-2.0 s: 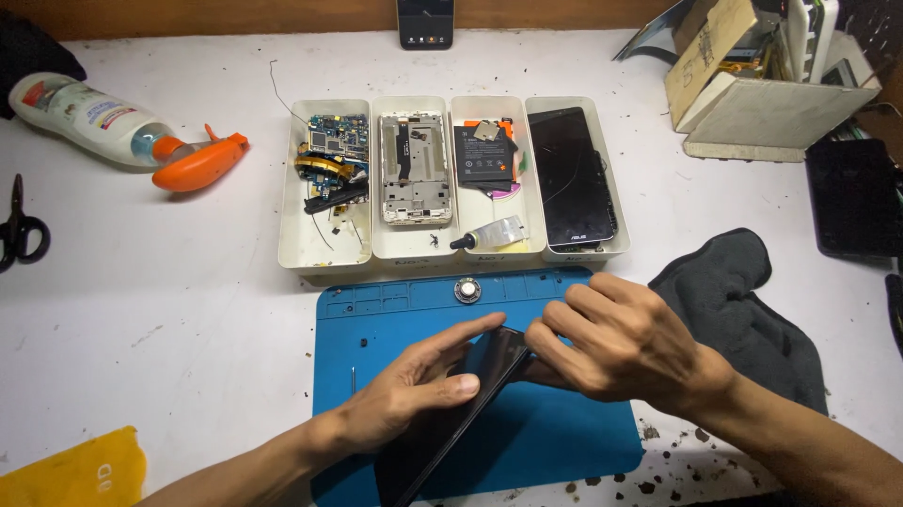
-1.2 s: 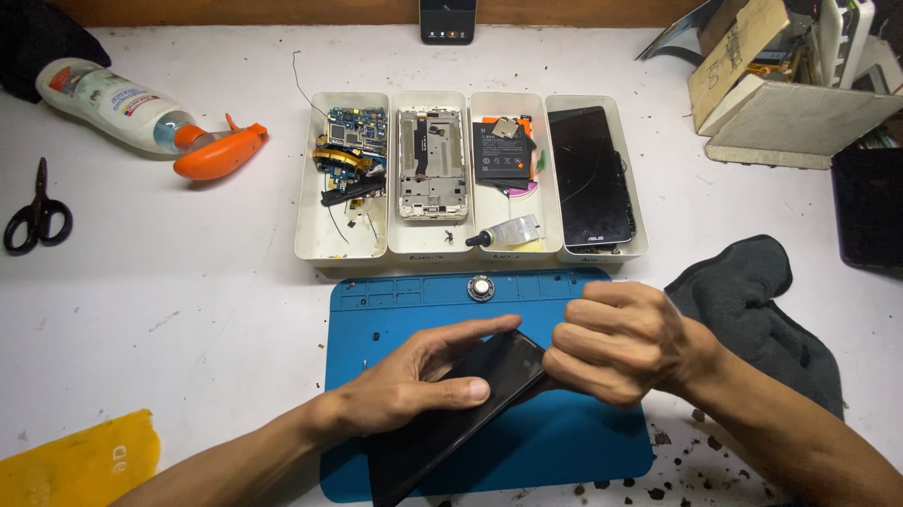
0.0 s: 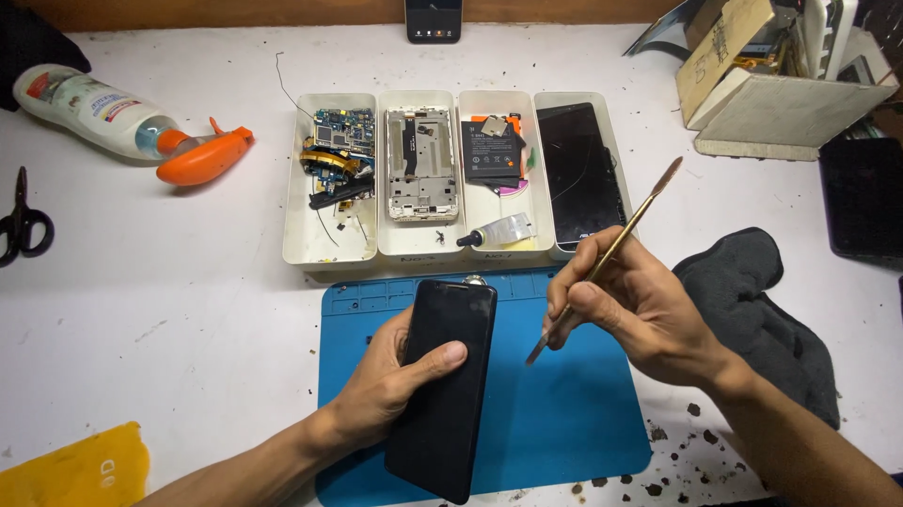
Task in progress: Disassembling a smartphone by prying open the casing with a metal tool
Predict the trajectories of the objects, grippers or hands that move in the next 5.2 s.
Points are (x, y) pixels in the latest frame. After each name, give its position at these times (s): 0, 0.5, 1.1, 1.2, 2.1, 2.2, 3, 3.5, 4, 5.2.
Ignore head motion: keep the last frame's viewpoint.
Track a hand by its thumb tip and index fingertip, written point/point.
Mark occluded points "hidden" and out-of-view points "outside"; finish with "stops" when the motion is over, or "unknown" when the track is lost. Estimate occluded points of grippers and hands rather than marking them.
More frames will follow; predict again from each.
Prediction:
black smartphone: (442, 389) (445, 383) (447, 384) (448, 384) (440, 404) (440, 405) (442, 406) (440, 405) (447, 406) (439, 398)
gold metal pry tool: (607, 259) (642, 268) (607, 393) (586, 418) (549, 237) (557, 234) (599, 250) (576, 347) (544, 370) (643, 306)
left hand: (463, 347)/(469, 329) (470, 349)/(474, 312) (475, 351)/(478, 311) (477, 353)/(480, 312) (477, 366)/(490, 311) (476, 364)/(492, 313) (477, 366)/(489, 312) (477, 366)/(485, 314) (481, 367)/(483, 309) (466, 358)/(466, 299)
right hand: (576, 293)/(579, 282) (571, 301)/(583, 284) (541, 368)/(540, 357) (536, 377)/(530, 364) (523, 300)/(519, 273) (528, 300)/(524, 272) (548, 311)/(554, 290) (527, 355)/(533, 341) (525, 363)/(519, 352) (553, 319)/(578, 306)

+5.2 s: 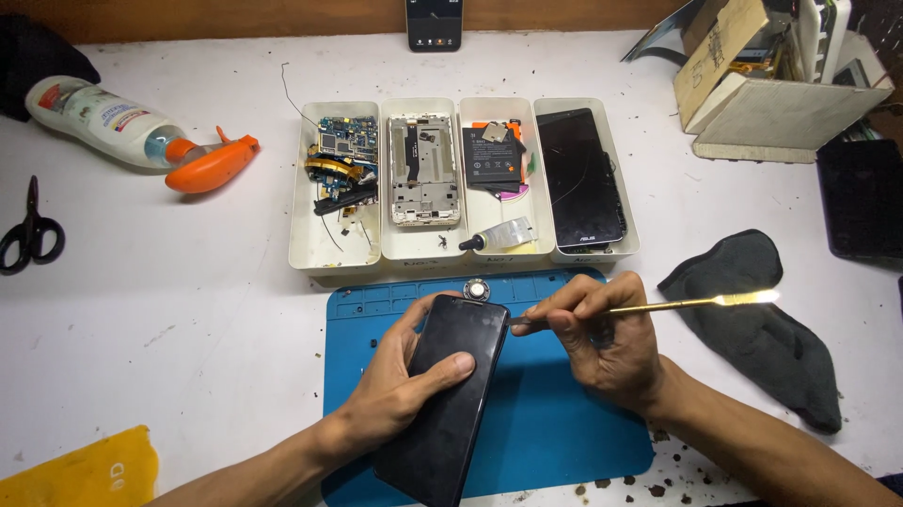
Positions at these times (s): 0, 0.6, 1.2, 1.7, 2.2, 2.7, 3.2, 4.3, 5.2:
black smartphone: (444, 400) (445, 394) (448, 399) (448, 398) (443, 396) (444, 392) stops
gold metal pry tool: (643, 308) (643, 327) (645, 278) (663, 327) (643, 317) (622, 324) (553, 360) (606, 316) (618, 376)
left hand: (470, 361)/(470, 303) (468, 353)/(456, 291) (474, 363)/(465, 292) (473, 361)/(458, 269) (468, 354)/(464, 283) (470, 355)/(458, 280) (468, 350)/(446, 268) stops
right hand: (555, 322)/(580, 309) (553, 327)/(578, 318) (564, 310)/(585, 293) (560, 336)/(591, 329) (562, 351)/(583, 327) (541, 359)/(564, 341) (508, 383)/(507, 374) (528, 352)/(544, 337) (520, 379)/(538, 373)

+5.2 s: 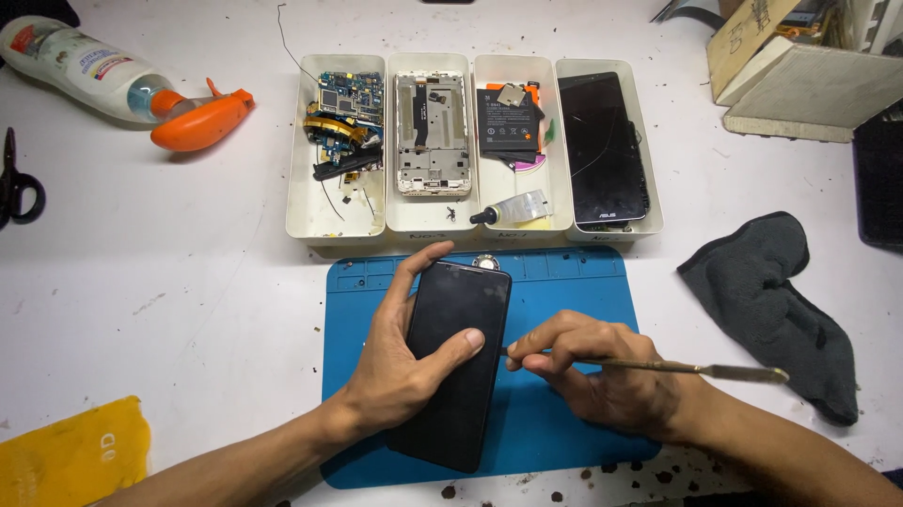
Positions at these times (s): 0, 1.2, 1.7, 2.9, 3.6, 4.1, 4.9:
gold metal pry tool: (642, 365) (590, 440) (556, 462) (640, 325) (636, 315) (584, 368) (623, 323)
left hand: (478, 333)/(455, 247) (486, 335)/(464, 249) (485, 334)/(460, 248) (470, 327)/(445, 247) (470, 323)/(444, 246) (477, 332)/(454, 250) (463, 320)/(431, 242)
right hand: (534, 363)/(554, 357) (542, 404)/(521, 397) (523, 416)/(512, 418) (538, 352)/(548, 337) (537, 352)/(555, 339) (518, 380)/(516, 375) (514, 356)/(538, 340)

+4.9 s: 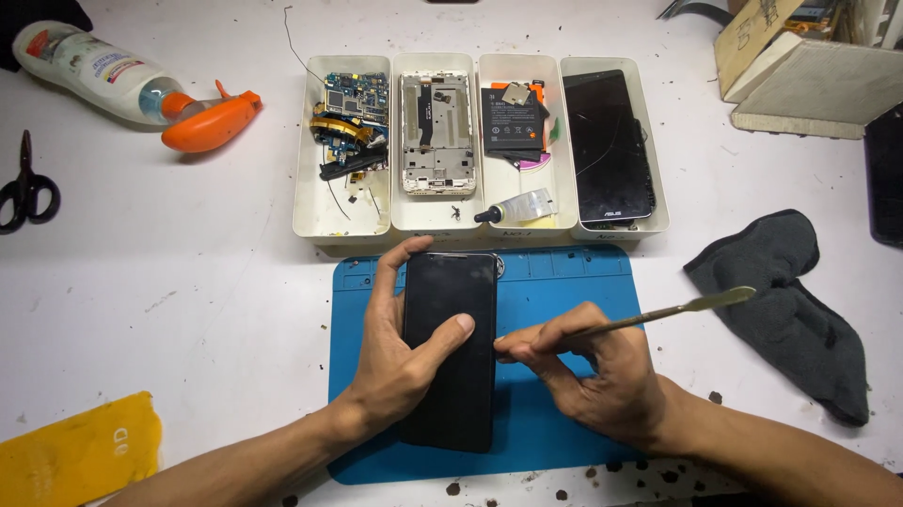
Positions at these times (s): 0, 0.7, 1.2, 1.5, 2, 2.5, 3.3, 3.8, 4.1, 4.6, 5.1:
black smartphone: (449, 351) (462, 327) (469, 330) (464, 331) (462, 329) (458, 329) (453, 328) (451, 335) (447, 326) (444, 329) (447, 333)
gold metal pry tool: (626, 323) (657, 323) (650, 408) (651, 318) (622, 431) (588, 449) (623, 429) (655, 342) (576, 460) (538, 430) (564, 465)
left hand: (467, 319)/(435, 242) (497, 344)/(422, 234) (516, 342)/(435, 243) (502, 345)/(426, 240) (496, 343)/(419, 235) (479, 320)/(410, 249) (473, 320)/(397, 255) (469, 331)/(398, 257) (458, 314)/(394, 249) (456, 320)/(390, 252) (468, 325)/(400, 256)
right hand: (518, 355)/(542, 340) (535, 342)/(564, 332) (526, 363)/(547, 356) (533, 339)/(568, 330) (539, 384)/(536, 375) (531, 413)/(537, 401) (552, 400)/(533, 376) (566, 358)/(537, 363) (531, 465)/(529, 418) (523, 474)/(525, 425) (517, 452)/(522, 419)

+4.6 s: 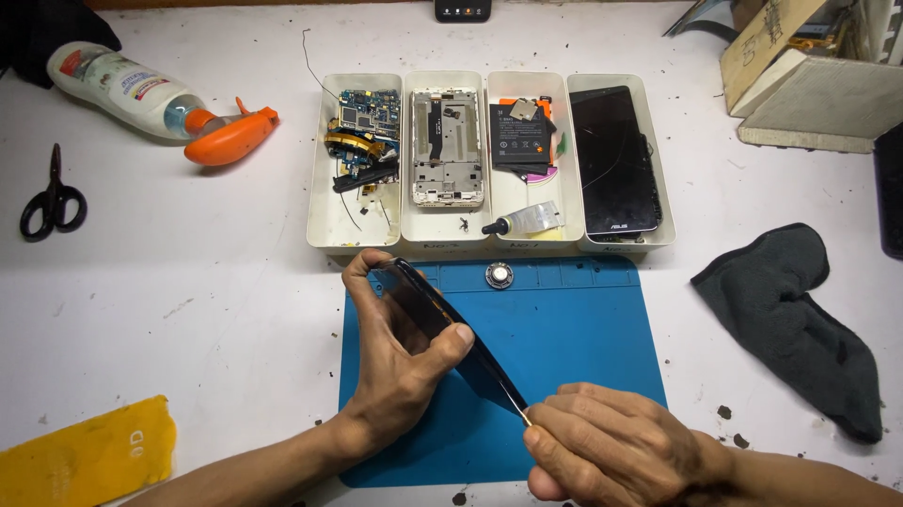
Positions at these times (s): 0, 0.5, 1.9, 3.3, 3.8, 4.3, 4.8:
black smartphone: (451, 338) (454, 342) (459, 344) (465, 346) (468, 343) (471, 345) (466, 340)
gold metal pry tool: (543, 439) (568, 475) (541, 436) (536, 452) (540, 456) (677, 478) (541, 448)
left hand: (463, 329)/(400, 263) (475, 335)/(409, 266) (476, 343)/(407, 263) (512, 389)/(403, 245) (514, 380)/(407, 238) (513, 388)/(407, 243) (505, 379)/(403, 235)
right hand: (528, 483)/(530, 435) (522, 461)/(527, 429) (526, 475)/(531, 452) (526, 498)/(532, 462) (531, 497)/(535, 467) (580, 434)/(564, 442) outside/(538, 457)

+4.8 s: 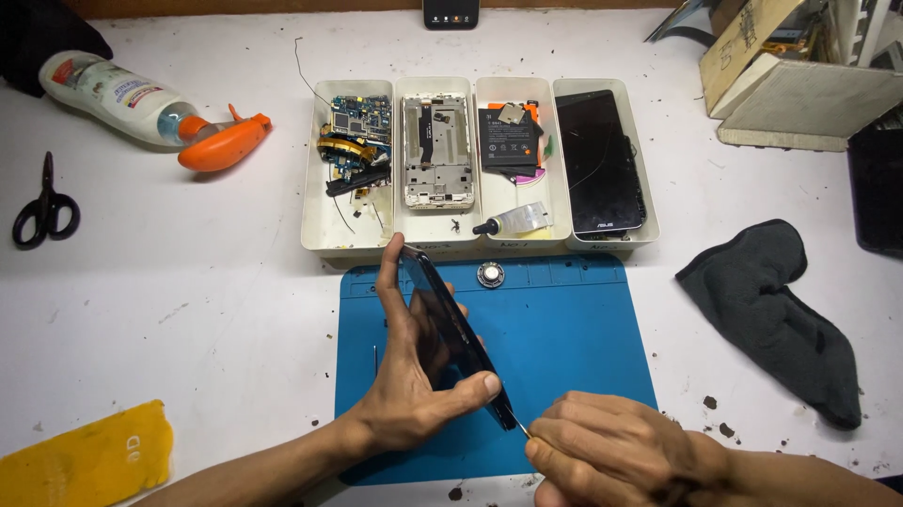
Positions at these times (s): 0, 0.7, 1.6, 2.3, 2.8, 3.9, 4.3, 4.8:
black smartphone: (457, 337) (449, 341) (477, 358) (475, 374) (435, 343) (433, 404) (427, 425) (438, 432)
gold metal pry tool: (531, 438) (539, 488) (511, 314) (511, 314) (577, 354) (636, 498) (585, 503) outside
left hand: (495, 373)/(395, 237) (470, 373)/(399, 232) (483, 394)/(461, 240) (487, 405)/(468, 247) (450, 372)/(412, 279) (455, 411)/(381, 382) (458, 424)/(373, 419) (472, 429)/(378, 420)
right hand: (533, 496)/(528, 448) (532, 488)/(544, 478) (531, 391)/(520, 322) (517, 385)/(507, 369) (586, 366)/(615, 374) (609, 482)/(611, 470) (552, 486)/(577, 485) (566, 498)/(571, 483)

